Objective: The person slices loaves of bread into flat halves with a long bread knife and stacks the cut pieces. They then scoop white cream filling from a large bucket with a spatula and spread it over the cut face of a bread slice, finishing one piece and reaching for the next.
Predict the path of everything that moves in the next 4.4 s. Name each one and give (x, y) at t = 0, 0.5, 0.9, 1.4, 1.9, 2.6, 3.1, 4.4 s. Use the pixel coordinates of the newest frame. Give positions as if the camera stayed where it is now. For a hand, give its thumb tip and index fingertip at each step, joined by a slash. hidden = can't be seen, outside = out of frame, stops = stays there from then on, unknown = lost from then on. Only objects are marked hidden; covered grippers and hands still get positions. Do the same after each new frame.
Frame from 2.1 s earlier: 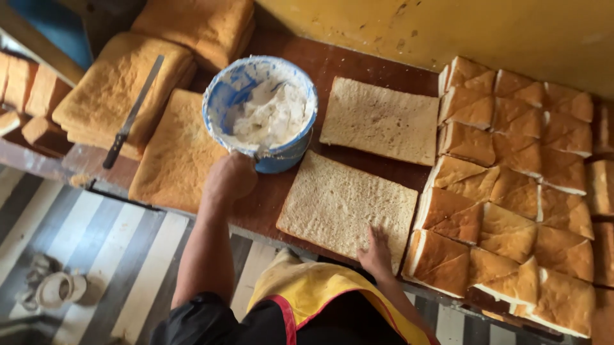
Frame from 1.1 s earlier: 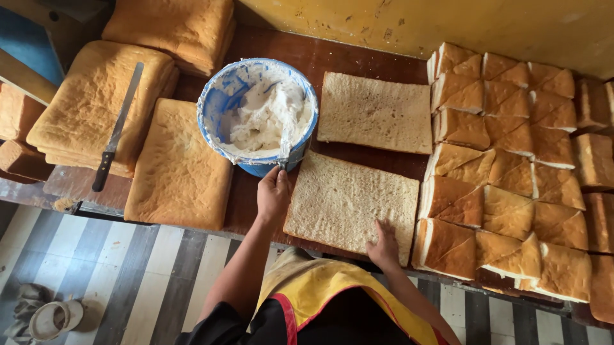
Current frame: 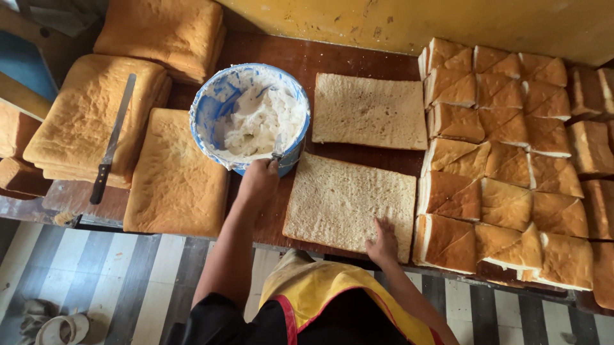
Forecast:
metal spatula with black handle: (265, 156) (282, 145) (290, 134) (339, 203) (306, 214) (261, 217) (256, 208) (289, 146)
left hand: (276, 163)/(274, 170) (284, 172)/(288, 174) (290, 187)/(290, 179) (305, 235)/(311, 215) (250, 247)/(252, 239) (232, 234)/(231, 233) (223, 236)/(231, 222) (261, 209)/(268, 194)
right hand: (366, 240)/(377, 216) (368, 239)/(377, 216) (368, 238)/(378, 214) (372, 248)/(387, 228) (370, 250)/(387, 231) (364, 254)/(392, 233) (363, 255)/(390, 232) (365, 256)/(395, 236)

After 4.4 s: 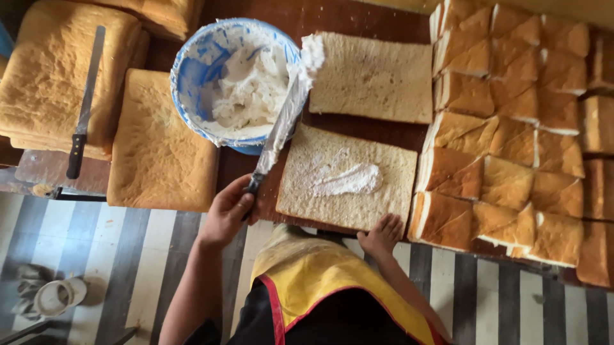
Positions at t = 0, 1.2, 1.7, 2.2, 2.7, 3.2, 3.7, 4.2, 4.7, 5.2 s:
metal spatula with black handle: (283, 123) (227, 138) (221, 215) (281, 186) (146, 115) (180, 136) (227, 142) (217, 97) (210, 124) (252, 219)
left hand: (251, 194)/(258, 177) (221, 200)/(215, 178) (206, 275)/(200, 258) (254, 240)/(251, 223) (190, 164)/(195, 159) (220, 167)/(228, 166) (256, 166)/(261, 164) (240, 166)/(235, 159) (212, 191)/(206, 172) (229, 275)/(231, 263)

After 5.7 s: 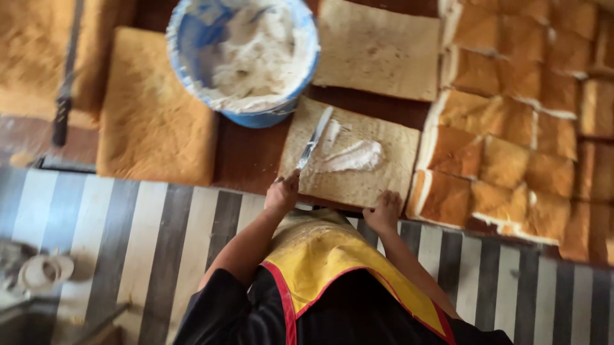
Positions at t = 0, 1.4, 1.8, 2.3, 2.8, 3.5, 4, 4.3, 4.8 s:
metal spatula with black handle: (312, 144) (364, 202) (350, 160) (392, 174) (319, 181) (318, 173) (278, 163) (307, 167) (282, 121)
left hand: (297, 181)/(298, 171) (331, 220)/(333, 210) (342, 198)/(336, 190) (373, 201)/(370, 193) (306, 224)/(302, 213) (293, 211)/(293, 193) (264, 202)/(260, 188) (280, 199)/(281, 186) (264, 159)/(261, 139)
right hand: (364, 209)/(390, 190) (400, 222)/(401, 218) (414, 231)/(430, 216) (406, 233)/(423, 212) (406, 237)/(426, 214) (380, 223)/(383, 203) (379, 231)/(385, 201) stops

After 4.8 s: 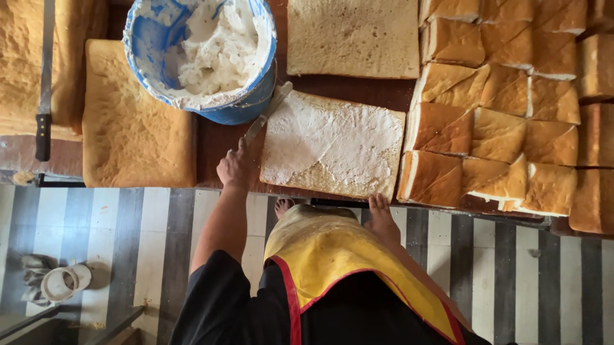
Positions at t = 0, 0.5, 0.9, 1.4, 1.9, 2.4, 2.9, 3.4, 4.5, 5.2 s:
metal spatula with black handle: (262, 120) (290, 152) (270, 121) (309, 183) (290, 171) (294, 203) (306, 191) (312, 179) (327, 196) (356, 188)
left hand: (246, 158)/(242, 138) (261, 190)/(264, 165) (259, 169)/(249, 146) (281, 215)/(282, 208) (271, 206)/(271, 202) (261, 237)/(262, 229) (283, 223)/(282, 216) (289, 215)/(290, 205) (297, 213)/(299, 205) (326, 205)/(327, 200)
right hand: (368, 223)/(372, 194) (366, 221)/(371, 193) (366, 221)/(372, 194) (366, 220)/(372, 192) (378, 211)/(376, 208) (386, 204)/(381, 204) (388, 200)/(386, 201) (391, 197)/(386, 199) (401, 195)/(387, 193) (402, 195)/(390, 191)

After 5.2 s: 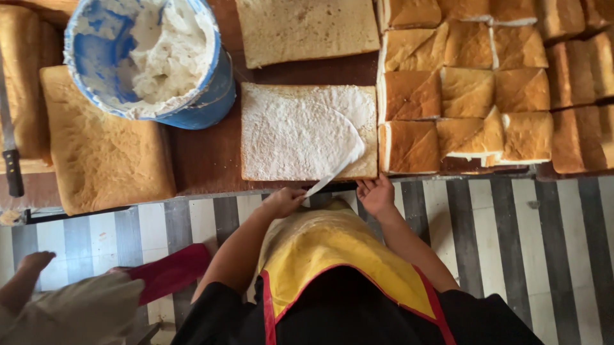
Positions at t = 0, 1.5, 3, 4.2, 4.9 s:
metal spatula with black handle: (331, 174) (309, 159) (272, 131) (241, 136) (327, 177)
left hand: (304, 197)/(306, 191) (285, 191)/(284, 178) (260, 164)/(257, 153) (242, 179)/(234, 157) (295, 204)/(302, 190)

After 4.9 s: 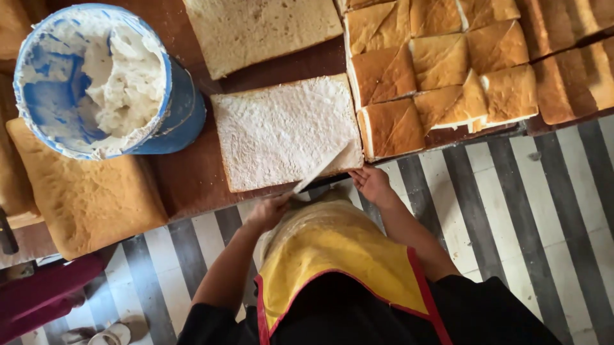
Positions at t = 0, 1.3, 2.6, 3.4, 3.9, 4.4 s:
metal spatula with black handle: (317, 172) (279, 131) (77, 173) (110, 114) stops
flat bread half, cut face up: (287, 132) (287, 132) (287, 132) (289, 128) (301, 128) (298, 123)
left hand: (288, 206)/(293, 190) (275, 173)/(274, 159) (31, 191)/outside (153, 148)/(141, 134) (253, 122)/(249, 110) (245, 60)/(233, 48)
right hand: (363, 166)/(357, 165) (363, 168)/(359, 166) (380, 170)/(375, 170) (351, 124)/(367, 98) (352, 100)/(362, 105) (317, 43)/(316, 20)

